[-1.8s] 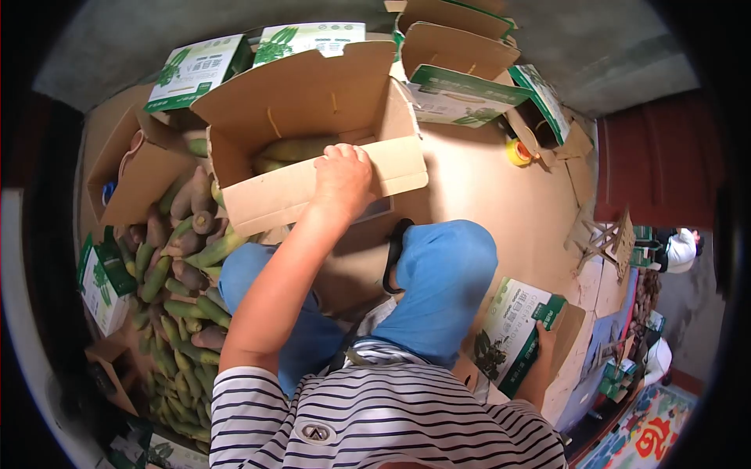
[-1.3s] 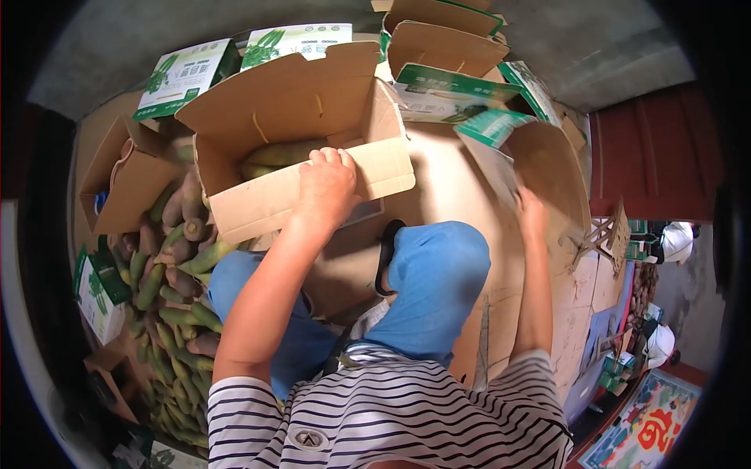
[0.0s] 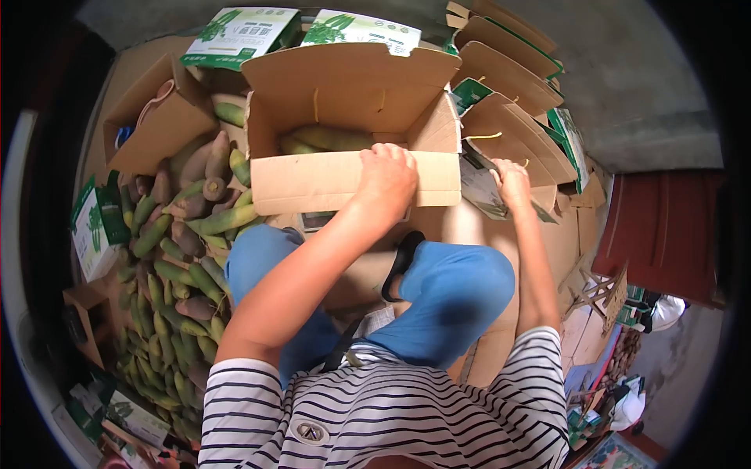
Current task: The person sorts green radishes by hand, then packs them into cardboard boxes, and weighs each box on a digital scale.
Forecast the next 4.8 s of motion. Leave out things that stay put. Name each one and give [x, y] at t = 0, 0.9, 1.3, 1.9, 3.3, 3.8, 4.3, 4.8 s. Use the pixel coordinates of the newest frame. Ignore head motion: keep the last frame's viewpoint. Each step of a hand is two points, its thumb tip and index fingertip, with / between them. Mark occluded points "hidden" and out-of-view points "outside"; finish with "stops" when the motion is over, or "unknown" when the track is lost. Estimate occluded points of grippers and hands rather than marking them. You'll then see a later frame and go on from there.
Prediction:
green and white cardboard radish box: [352, 129] [333, 156] [324, 145] [343, 139] [335, 151] [318, 139] [325, 132] [324, 130]
plump green radish: hidden [241, 275] [241, 275] [241, 275] [241, 275] [241, 275] [230, 265] [321, 120]
left hand: [401, 198]/[399, 151] [242, 314]/[231, 307] [189, 296]/[181, 293] [176, 284]/[179, 286] [244, 301]/[238, 302] [263, 281]/[252, 287] [233, 268]/[241, 271] [237, 196]/[213, 175]
right hand: [492, 177]/[496, 157] [366, 210]/[347, 166] [371, 199]/[342, 155] [372, 197]/[351, 154] [380, 189]/[351, 156] [384, 187]/[346, 151] [384, 187]/[348, 150] [378, 181]/[348, 160]

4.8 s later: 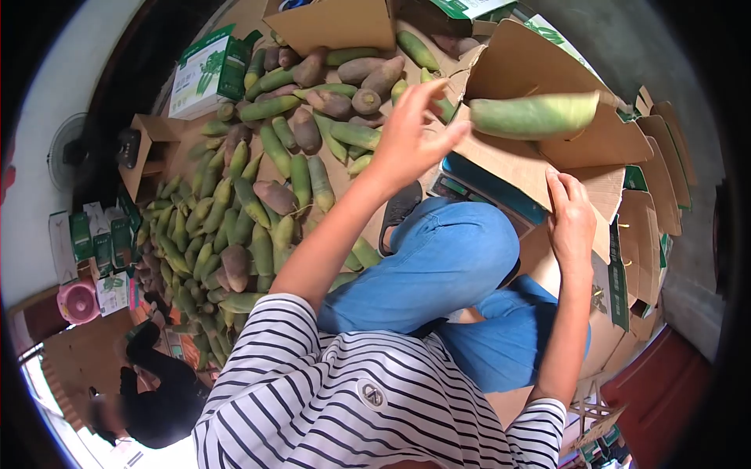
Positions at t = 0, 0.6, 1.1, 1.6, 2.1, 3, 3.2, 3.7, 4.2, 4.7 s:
green and white cardboard radish box: [546, 129] [535, 128] [538, 124] [549, 133] [551, 134] [547, 140] [554, 143] [569, 154] [568, 157] [559, 152]
plump green radish: [534, 115] [536, 141] [536, 141] [536, 141] [536, 141] [536, 141] [536, 141] [536, 141] hidden hidden
purple-brown radish: [275, 196] [274, 195] [277, 190] [445, 91] [500, 122] [566, 174] [566, 174] hidden hidden hidden
long green radish: [366, 252] [366, 252] [366, 252] [366, 252] [366, 252] [368, 255] [361, 252] [398, 106] [595, 149] hidden
left hand: [456, 127]/[439, 89] [284, 201]/[264, 206] [290, 189]/[279, 201] [445, 136]/[425, 78] [384, 191]/[381, 176] [352, 252]/[361, 240] [343, 258]/[350, 241] [348, 143]/[325, 107] [548, 76]/[546, 46] [343, 254]/[347, 239]
right hand: [560, 204]/[552, 170] [561, 205]/[550, 168] [561, 206]/[552, 168] [556, 204]/[551, 173] [559, 198]/[556, 178] [541, 214]/[550, 179] [542, 212]/[554, 183] [591, 192]/[594, 187] stops

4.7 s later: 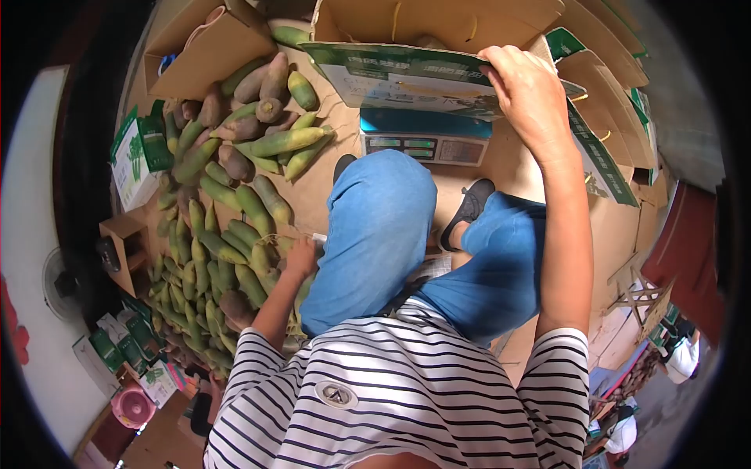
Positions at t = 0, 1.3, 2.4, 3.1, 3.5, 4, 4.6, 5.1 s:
green radish: hidden hidden [312, 189] [316, 193] [259, 136] [264, 117] [471, 52] [471, 52]
left hand: [315, 255]/[312, 240] [316, 234]/[310, 220] [317, 218]/[300, 211] [320, 215]/[313, 211] [279, 170]/[254, 159] [252, 150]/[230, 131] [459, 73]/[452, 65] [468, 76]/[461, 72]
right hand: [490, 69]/[490, 60] [486, 69]/[489, 60] [487, 71]/[482, 58] [487, 76]/[487, 65] [495, 79]/[495, 77] [491, 79]/[493, 77] outside outside

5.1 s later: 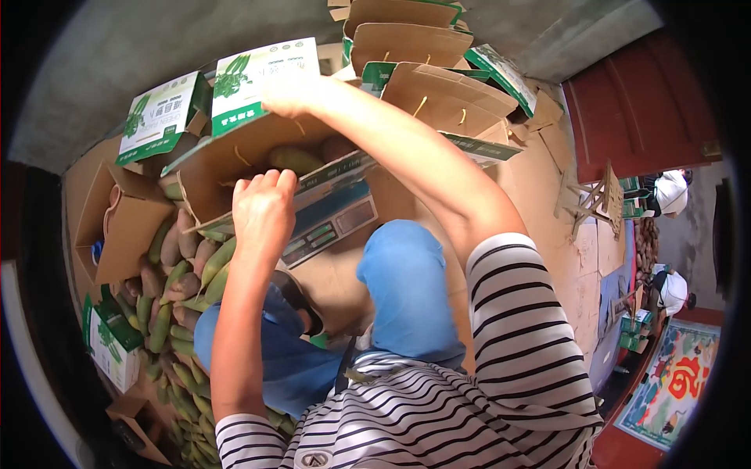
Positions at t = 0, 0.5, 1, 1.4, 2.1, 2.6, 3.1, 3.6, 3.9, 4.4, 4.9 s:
green and white cardboard radish box: [282, 158] [385, 192] [524, 252] [543, 304] [531, 289] stops
green and white cardboard radish box: [446, 111] [446, 111] [446, 111] [446, 111] [446, 111] [532, 160] [529, 158] [524, 161] [518, 173] [448, 154] [288, 151]
left hand: [294, 187]/[286, 190] [414, 255]/[422, 252] [536, 311]/[540, 307] [543, 319]/[544, 319] [494, 242]/[505, 220] [475, 239]/[480, 216] [477, 236]/[485, 218] [482, 233]/[490, 211] [487, 239]/[494, 222] [432, 239]/[432, 222] [355, 230]/[350, 214]
right hand: [274, 102]/[272, 102] [450, 130]/[449, 122] [576, 255]/[584, 254] [580, 305]/[584, 311] [588, 291]/[588, 296] [560, 152]/[579, 143] [558, 152]/[576, 144] [549, 153]/[558, 153] [531, 177]/[533, 179] [515, 138]/[517, 135] [302, 178]/[286, 173]

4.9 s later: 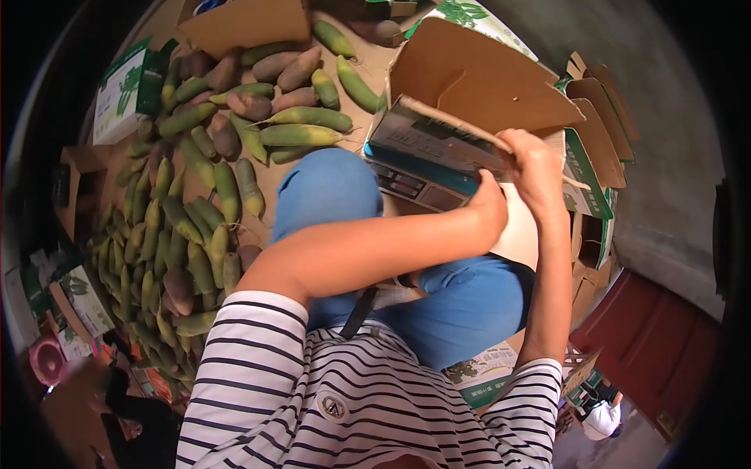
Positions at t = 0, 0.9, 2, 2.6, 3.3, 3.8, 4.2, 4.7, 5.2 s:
green and white cardboard radish box: [475, 111] [443, 128] [476, 129] [471, 137] [458, 129] [470, 126] [473, 127] [464, 142] [463, 132]
yellow-green radish with long root: [218, 252] [218, 252] [218, 252] [218, 252] [222, 239] [226, 227] [341, 9] hidden hidden
left hand: [481, 221]/[485, 206] [256, 235]/[250, 225] [303, 72]/[251, 35] [243, 193]/[237, 180] [234, 234]/[230, 233] [220, 214]/[216, 218] outside [259, 184]/[254, 178] [254, 262]/[259, 243]
right hand: [509, 153]/[506, 138] [511, 138]/[512, 125] [506, 138]/[509, 133] [509, 139]/[508, 127] [508, 136]/[507, 122] [508, 138]/[507, 129] stops

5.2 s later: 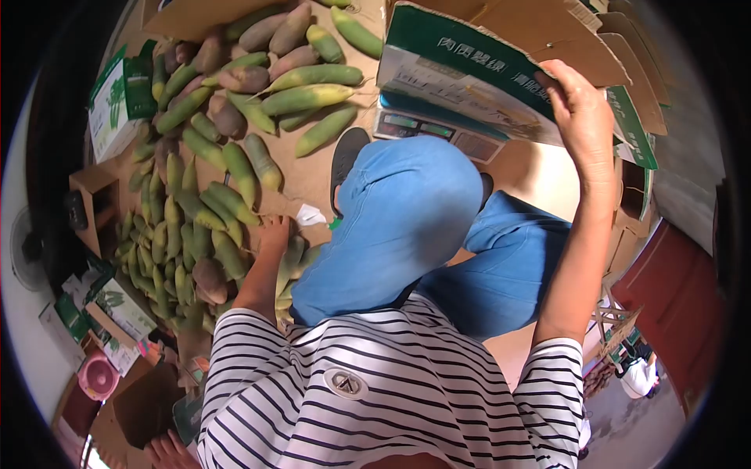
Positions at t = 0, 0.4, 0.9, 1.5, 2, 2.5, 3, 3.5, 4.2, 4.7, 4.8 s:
green and white cardboard radish box: [513, 355] [513, 355] [513, 355] [513, 355] [513, 355] [513, 355] [513, 355] [513, 355] [504, 339] [579, 304] [611, 272]
green and white cardboard radish box: [493, 70] [504, 67] [504, 73] [495, 72] [505, 65] [530, 83] [546, 84] [571, 111] [589, 117] [581, 100] [582, 98]
short purple-brown radish: [270, 230] [292, 178] [255, 93] [255, 93] [255, 93] [255, 93] hidden hidden hidden hidden hidden
tapered green radish: hidden hidden hidden [262, 212] [266, 211] [264, 88] [531, 62] hidden hidden hidden hidden
left hand: [282, 238]/[284, 218] [305, 190]/[280, 163] outside [247, 214]/[225, 204] [231, 192]/[228, 196] [197, 118]/[201, 104] [493, 4]/outside [566, 73]/[548, 49] [583, 130]/[573, 87] [558, 101]/[557, 94] [557, 100]/[556, 93]
right hand: [548, 81]/[544, 65] [546, 77]/[546, 70] [547, 81]/[546, 72] [548, 84]/[543, 67] [546, 81]/[545, 70] [547, 86]/[547, 81] [550, 90]/[544, 83] [540, 89]/[533, 86] [522, 347]/[523, 353] [599, 316]/[598, 317] [617, 289]/[618, 287]

